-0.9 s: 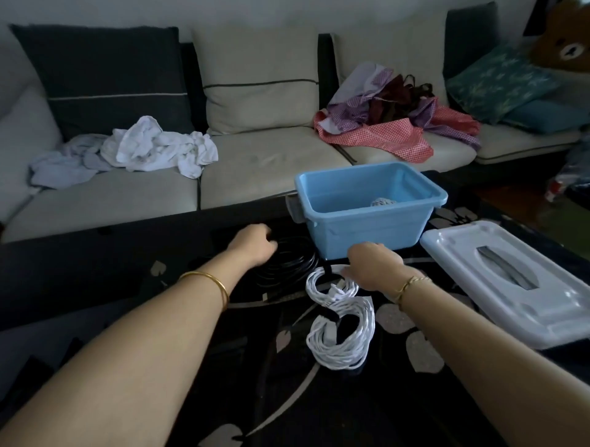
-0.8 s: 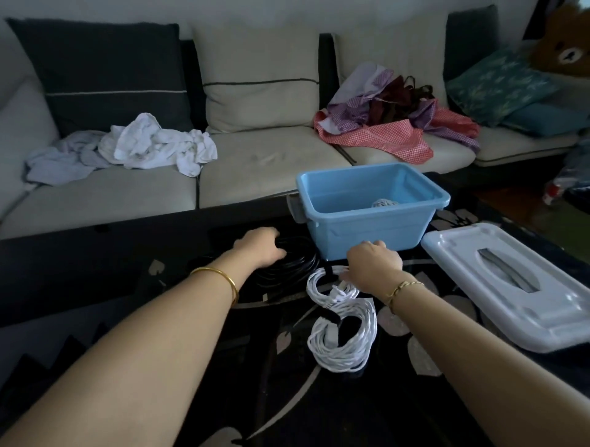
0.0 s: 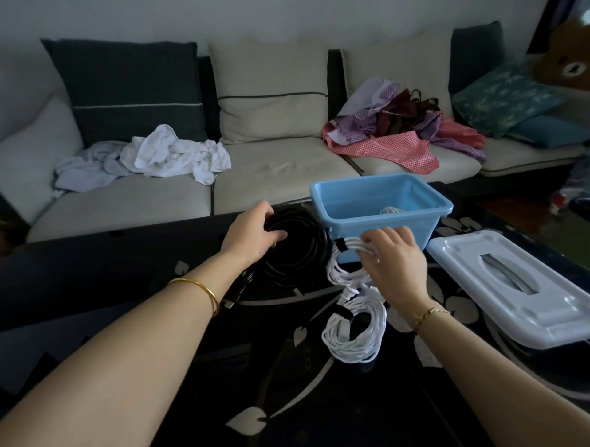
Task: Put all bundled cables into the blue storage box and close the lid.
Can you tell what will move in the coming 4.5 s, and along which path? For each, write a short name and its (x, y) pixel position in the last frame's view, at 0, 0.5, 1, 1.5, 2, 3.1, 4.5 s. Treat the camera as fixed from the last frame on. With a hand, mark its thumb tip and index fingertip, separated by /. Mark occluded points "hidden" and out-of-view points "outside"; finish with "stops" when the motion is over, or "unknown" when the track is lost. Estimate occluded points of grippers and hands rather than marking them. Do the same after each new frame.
large black coiled cable: (290, 245) (361, 176) (367, 206) (362, 210) (362, 210) (362, 210) hidden
small white coiled cable: (351, 262) (415, 175) (392, 204) (396, 206) (401, 210) hidden hidden
large white coiled cable: (354, 327) (354, 327) (354, 327) (354, 327) (361, 327) (405, 172) (390, 198)
small black coiled cable: hidden hidden hidden hidden (234, 272) (320, 156) (371, 208)
white box lid with handle: (512, 281) (512, 281) (512, 281) (512, 281) (512, 281) (512, 281) (535, 279)
left hand: (287, 231)/(272, 218) (339, 185)/(333, 178) (349, 199)/(342, 200) (309, 182)/(310, 179) (216, 277)/(196, 277) (298, 154)/(294, 160) (369, 225)/(361, 220)
right hand: (360, 249)/(366, 242) (429, 167)/(432, 168) (399, 201)/(402, 196) (393, 180)/(381, 177) (358, 321)/(333, 299) (412, 179)/(420, 190) (467, 274)/(466, 254)

